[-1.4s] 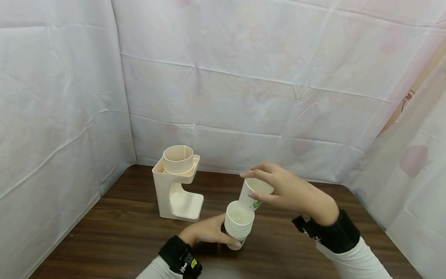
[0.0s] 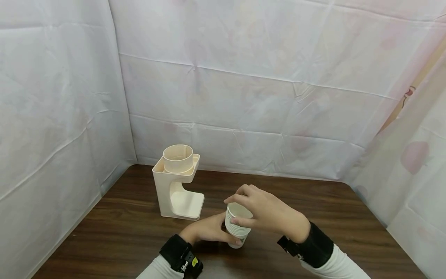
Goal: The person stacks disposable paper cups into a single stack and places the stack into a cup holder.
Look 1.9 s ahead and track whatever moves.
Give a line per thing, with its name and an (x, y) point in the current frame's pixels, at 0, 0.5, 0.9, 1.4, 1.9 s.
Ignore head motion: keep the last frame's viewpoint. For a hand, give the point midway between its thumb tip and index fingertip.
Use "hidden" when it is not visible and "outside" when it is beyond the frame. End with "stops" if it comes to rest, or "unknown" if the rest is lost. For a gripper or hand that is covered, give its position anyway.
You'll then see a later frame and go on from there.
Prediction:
right hand: (228, 214) (227, 218) (229, 216) (238, 215) (240, 222)

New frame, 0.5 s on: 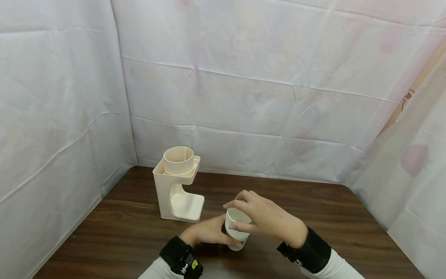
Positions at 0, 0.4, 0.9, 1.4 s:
right hand: (227, 219) (229, 217) (239, 217) (241, 224)

